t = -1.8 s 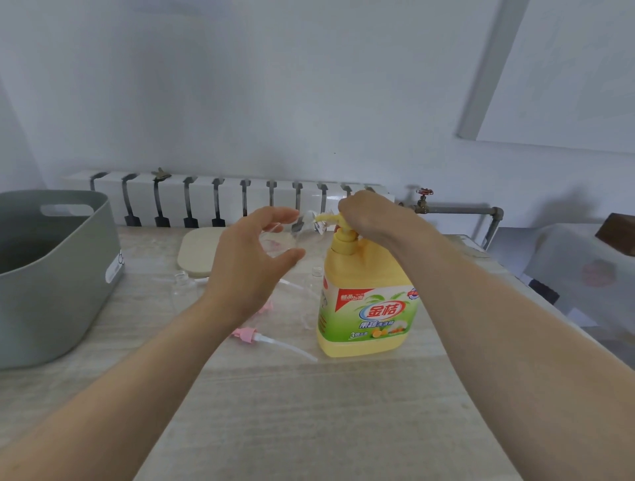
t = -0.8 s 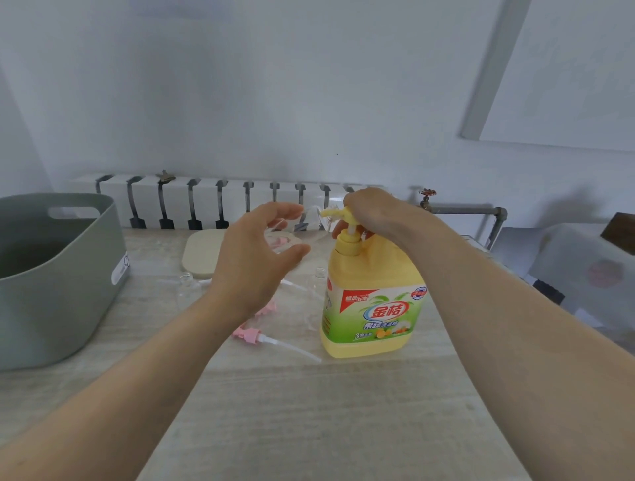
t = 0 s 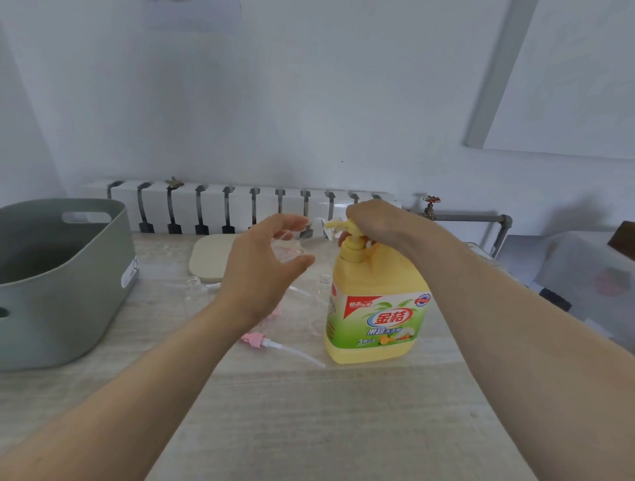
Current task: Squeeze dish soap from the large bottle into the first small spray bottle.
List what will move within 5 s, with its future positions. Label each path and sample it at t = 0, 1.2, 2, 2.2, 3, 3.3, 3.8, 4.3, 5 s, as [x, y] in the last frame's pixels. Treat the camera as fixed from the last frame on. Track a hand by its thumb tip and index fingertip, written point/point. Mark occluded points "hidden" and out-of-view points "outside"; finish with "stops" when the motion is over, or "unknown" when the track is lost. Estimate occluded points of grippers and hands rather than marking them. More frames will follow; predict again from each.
left hand: [312, 255]/[308, 218] [312, 254]/[307, 218] [312, 251]/[308, 212] [312, 257]/[307, 220] [312, 251]/[309, 214] [312, 251]/[309, 213] [312, 257]/[308, 221] [313, 250]/[307, 212] [312, 248]/[308, 205]
right hand: [359, 217]/[361, 221] [353, 215]/[360, 222] [356, 209]/[356, 221] [362, 217]/[364, 216] [357, 212]/[357, 225] [355, 211]/[356, 224] [359, 215]/[362, 222] [350, 202]/[348, 229] [346, 193]/[336, 223]

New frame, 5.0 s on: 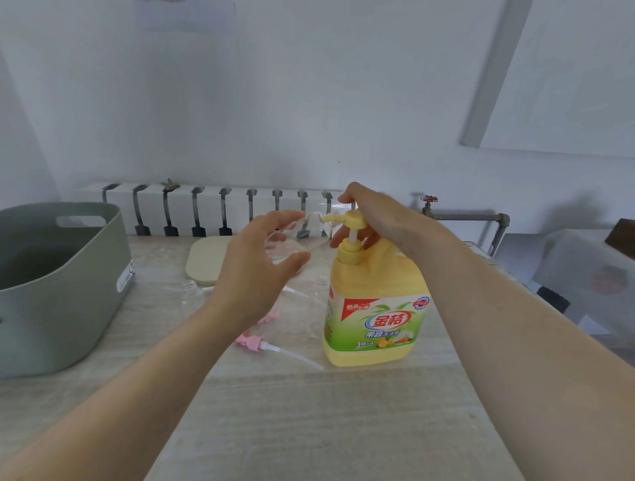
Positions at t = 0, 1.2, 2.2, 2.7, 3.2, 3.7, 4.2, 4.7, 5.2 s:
small clear plastic spray bottle: [296, 237] [286, 239] stops
left hand: [309, 251]/[304, 208] [288, 263]/[262, 233] [276, 262]/[262, 238] [278, 260]/[267, 242] [278, 259]/[269, 242] [278, 260]/[265, 235] [278, 263]/[264, 238] [279, 266]/[265, 240] [280, 260]/[264, 234]
right hand: [342, 195]/[333, 225] [349, 212]/[342, 239] [356, 228]/[353, 221] [344, 206]/[333, 240] [340, 200]/[337, 244] [341, 205]/[338, 236] [358, 221]/[352, 236] [339, 205]/[332, 242] [344, 205]/[333, 242]

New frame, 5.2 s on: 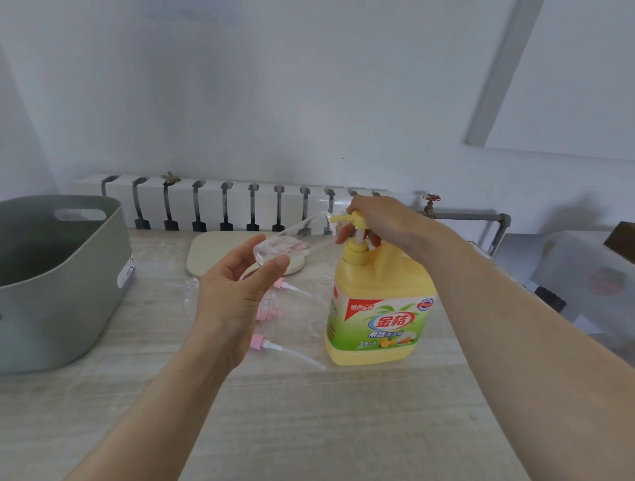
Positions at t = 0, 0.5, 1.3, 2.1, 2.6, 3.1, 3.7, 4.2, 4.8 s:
right hand: [351, 205]/[340, 243] [357, 211]/[352, 224] [353, 203]/[339, 239] [356, 212]/[351, 242] [347, 199]/[341, 236] [344, 198]/[343, 229] [364, 218]/[355, 227] [347, 191]/[339, 226] [358, 215]/[346, 240]

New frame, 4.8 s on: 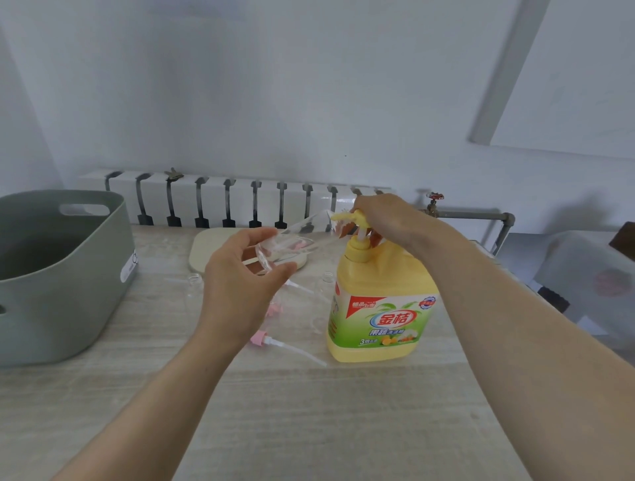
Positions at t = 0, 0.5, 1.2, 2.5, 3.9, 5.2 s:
right hand: [360, 212]/[349, 237] [360, 211]/[353, 234] [345, 185]/[340, 214] [348, 194]/[337, 227] [353, 209]/[340, 234] [361, 213]/[361, 223]

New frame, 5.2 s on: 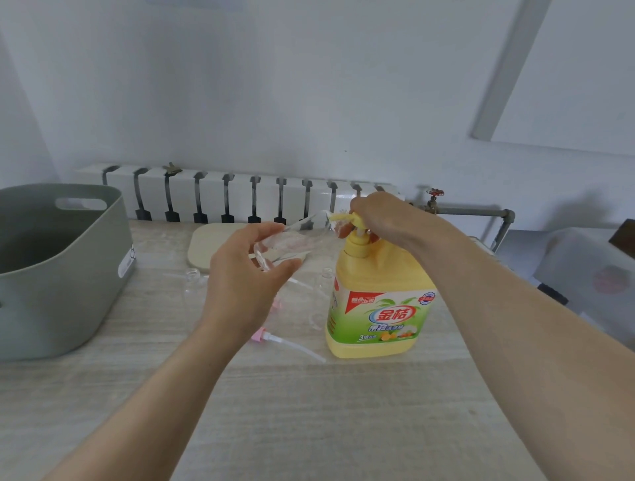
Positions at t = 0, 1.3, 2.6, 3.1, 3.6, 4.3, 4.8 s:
right hand: [361, 208]/[361, 219] [355, 214]/[346, 228] [355, 210]/[346, 226] [350, 186]/[345, 216] [350, 192]/[344, 220] [359, 209]/[357, 221] [353, 193]/[348, 223]

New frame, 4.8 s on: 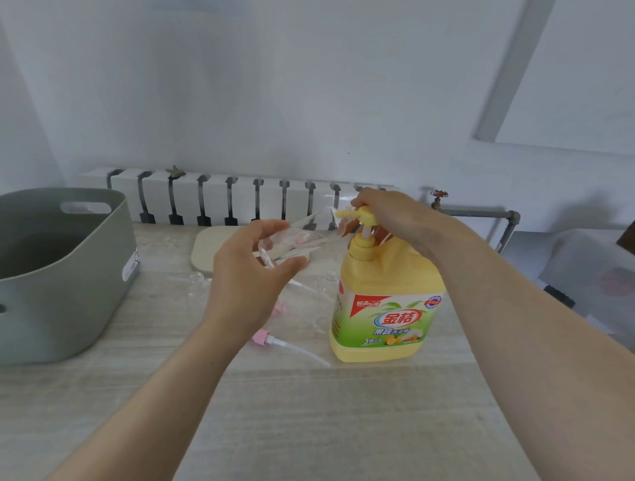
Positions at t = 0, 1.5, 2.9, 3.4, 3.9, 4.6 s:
right hand: [357, 196]/[352, 226] [357, 198]/[353, 230] [351, 176]/[340, 208] [367, 211]/[353, 220] [361, 209]/[353, 225] [354, 197]/[352, 229]

